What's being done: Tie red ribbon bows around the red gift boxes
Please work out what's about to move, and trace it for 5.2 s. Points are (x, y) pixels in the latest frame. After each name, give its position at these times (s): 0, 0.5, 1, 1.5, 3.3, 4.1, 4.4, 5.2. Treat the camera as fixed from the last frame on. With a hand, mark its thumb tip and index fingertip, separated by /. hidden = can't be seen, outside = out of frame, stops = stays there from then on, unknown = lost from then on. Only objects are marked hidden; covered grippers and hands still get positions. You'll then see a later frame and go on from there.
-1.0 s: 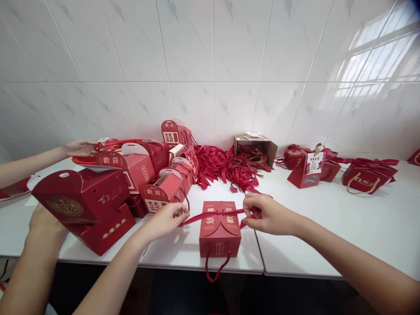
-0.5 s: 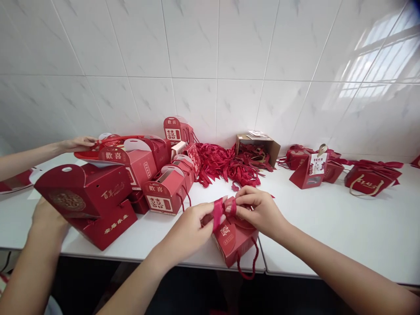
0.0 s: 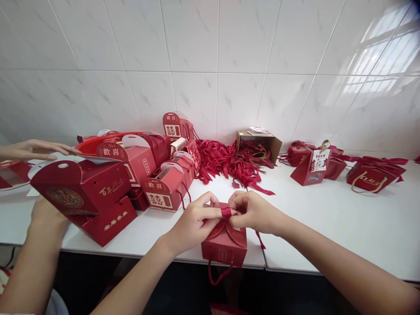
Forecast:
red gift box with cord handles: (224, 236) (222, 232) (219, 233) (221, 233) (411, 197) stops
red gift box with cord handles: (164, 189) (164, 189) (164, 189) (164, 189) (210, 218) (218, 209) (219, 212) (222, 221)
red satin ribbon: (226, 212) (225, 213) (224, 215) (224, 211) outside stops
red satin ribbon: hidden hidden hidden hidden (278, 154) (252, 202) (251, 203) (241, 209)
left hand: (220, 214)/(227, 223) (214, 209)/(212, 218) (203, 203)/(196, 213) (204, 212)/(209, 212) (193, 209)/(210, 200) (230, 217)/(225, 196) (226, 217)/(227, 198) (222, 213)/(232, 188)
right hand: (232, 223)/(235, 221) (241, 219)/(244, 223) (252, 226)/(256, 228) (231, 206)/(230, 199) (295, 146)/(293, 156) (258, 201)/(262, 204) (258, 201)/(261, 204) (245, 200)/(246, 192)

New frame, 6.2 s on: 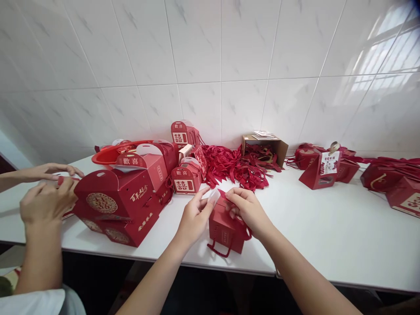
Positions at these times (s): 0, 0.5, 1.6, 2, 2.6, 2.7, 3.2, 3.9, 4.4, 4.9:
red satin ribbon: (228, 203) (226, 204) (233, 199) (234, 199) (235, 199) (236, 200) (241, 201) (238, 201) (225, 180) (223, 185)
left hand: (217, 197)/(213, 186) (218, 203)/(208, 185) (207, 214)/(213, 226) (199, 191)/(201, 190) (191, 168)/(191, 164) (197, 161)/(199, 159) (217, 142)/(217, 137) (240, 166)/(239, 171) (218, 173)/(208, 179) (227, 173)/(224, 191)
right hand: (223, 194)/(227, 204) (224, 203)/(230, 212) (257, 213)/(258, 236) (274, 198)/(274, 190) (282, 172)/(278, 174) (279, 162)/(274, 168) (266, 133)/(257, 145) (239, 158)/(229, 164) (242, 188)/(233, 199) (245, 190)/(240, 197)

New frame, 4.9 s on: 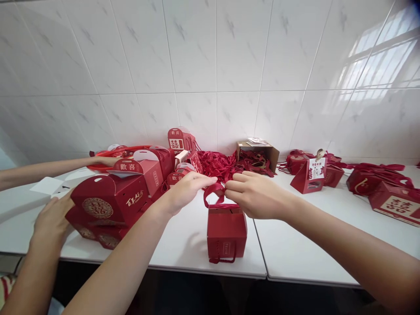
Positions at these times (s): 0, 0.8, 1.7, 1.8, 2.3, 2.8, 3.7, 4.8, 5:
red gift box with cord handles: (227, 233) (227, 233) (227, 233) (227, 233) (229, 232) (229, 231) (227, 233) (229, 250) (232, 249)
red satin ribbon: (217, 190) (222, 188) (218, 185) (217, 189) (224, 209) (224, 215) (221, 211) (223, 216) (224, 218)
left hand: (220, 179)/(217, 195) (221, 192)/(210, 201) (212, 188)/(213, 196) (198, 195)/(200, 196) (172, 240)/(177, 235) (173, 236)/(169, 238) (218, 215)/(210, 210) (221, 217)/(225, 225) (218, 223)/(229, 219)
right hand: (237, 195)/(232, 201) (240, 185)/(233, 190) (236, 191)/(231, 195) (247, 187)/(242, 194) (274, 214)/(277, 222) (279, 206)/(278, 208) (229, 227)/(224, 209) (228, 214)/(231, 222) (221, 226)/(223, 227)

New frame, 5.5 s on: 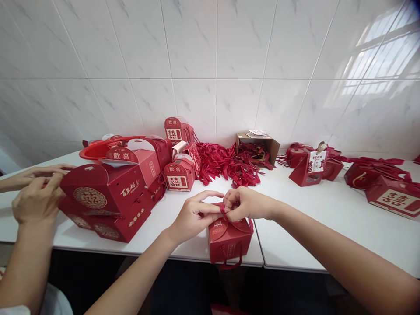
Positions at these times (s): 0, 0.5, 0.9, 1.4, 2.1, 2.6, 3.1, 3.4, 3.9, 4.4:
red gift box with cord handles: (230, 236) (227, 230) (227, 230) (306, 201) (344, 185) stops
red gift box with cord handles: (179, 175) (179, 175) (179, 175) (183, 172) (220, 216) (219, 225) (220, 218) (220, 217) (225, 218) (223, 221)
red satin ribbon: (224, 208) (226, 211) (224, 210) (307, 185) (347, 172) stops
red satin ribbon: hidden hidden hidden hidden hidden (238, 184) (260, 165) (320, 146) (250, 202) (250, 206)
left hand: (221, 213)/(227, 217) (215, 208)/(207, 218) (210, 202)/(203, 207) (189, 174)/(171, 163) (216, 203)/(217, 205) (186, 253)/(232, 233) (200, 271)/(236, 218) (207, 253)/(218, 199) (226, 206)/(231, 201) (226, 208)/(231, 192)
right hand: (231, 219)/(232, 220) (245, 216)/(253, 220) (240, 224)/(234, 207) (300, 203)/(296, 183) (236, 209)/(231, 183) (236, 191)/(237, 192) (266, 165)/(262, 165) (346, 119)/(360, 114) (243, 197)/(244, 194) (241, 201)/(246, 194)

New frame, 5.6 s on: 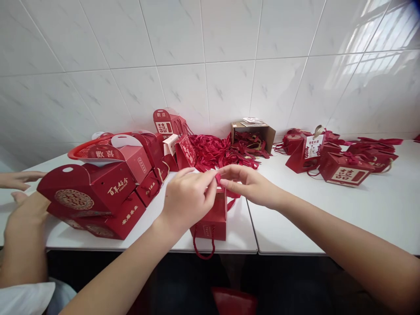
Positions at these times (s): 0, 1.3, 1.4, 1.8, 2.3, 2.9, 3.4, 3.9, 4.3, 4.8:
red satin ribbon: (222, 181) (202, 195) (202, 196) (203, 195) (202, 191) (204, 192) (204, 193) (213, 190) stops
left hand: (211, 179)/(216, 177) (194, 197)/(187, 184) (194, 197)/(187, 185) (199, 200)/(193, 189) (195, 188)/(198, 195) (191, 186)/(191, 199) (196, 188)/(195, 202) (167, 208)/(163, 213) (193, 199)/(198, 201) (163, 178)/(170, 173)
right hand: (219, 181)/(217, 178) (202, 188)/(205, 182) (202, 190)/(206, 183) (204, 187)/(208, 183) (197, 188)/(203, 187) (205, 182)/(209, 182) (206, 184)/(206, 184) (246, 189)/(244, 203) (245, 196)/(241, 214) (268, 180)/(267, 177)

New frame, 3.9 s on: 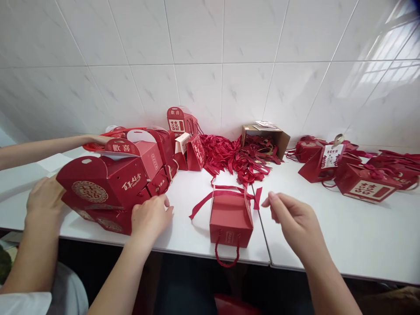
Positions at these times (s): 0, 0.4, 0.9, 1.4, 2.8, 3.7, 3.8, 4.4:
red satin ribbon: (229, 193) (231, 195) (232, 194) (233, 194) (238, 194) (226, 164) (229, 165) (231, 203)
left hand: (177, 207)/(173, 212) (206, 201)/(209, 203) (177, 176)/(183, 172) (169, 185)/(175, 178) (231, 134)/(222, 131) (216, 147)/(215, 129) (206, 159)/(201, 135) (204, 196)/(201, 200)
right hand: (266, 195)/(262, 211) (260, 202)/(255, 221) (287, 188)/(284, 184) (289, 190)/(291, 185) (254, 134)/(249, 141) (249, 165)/(230, 158) (265, 162)/(252, 160) (271, 199)/(266, 191)

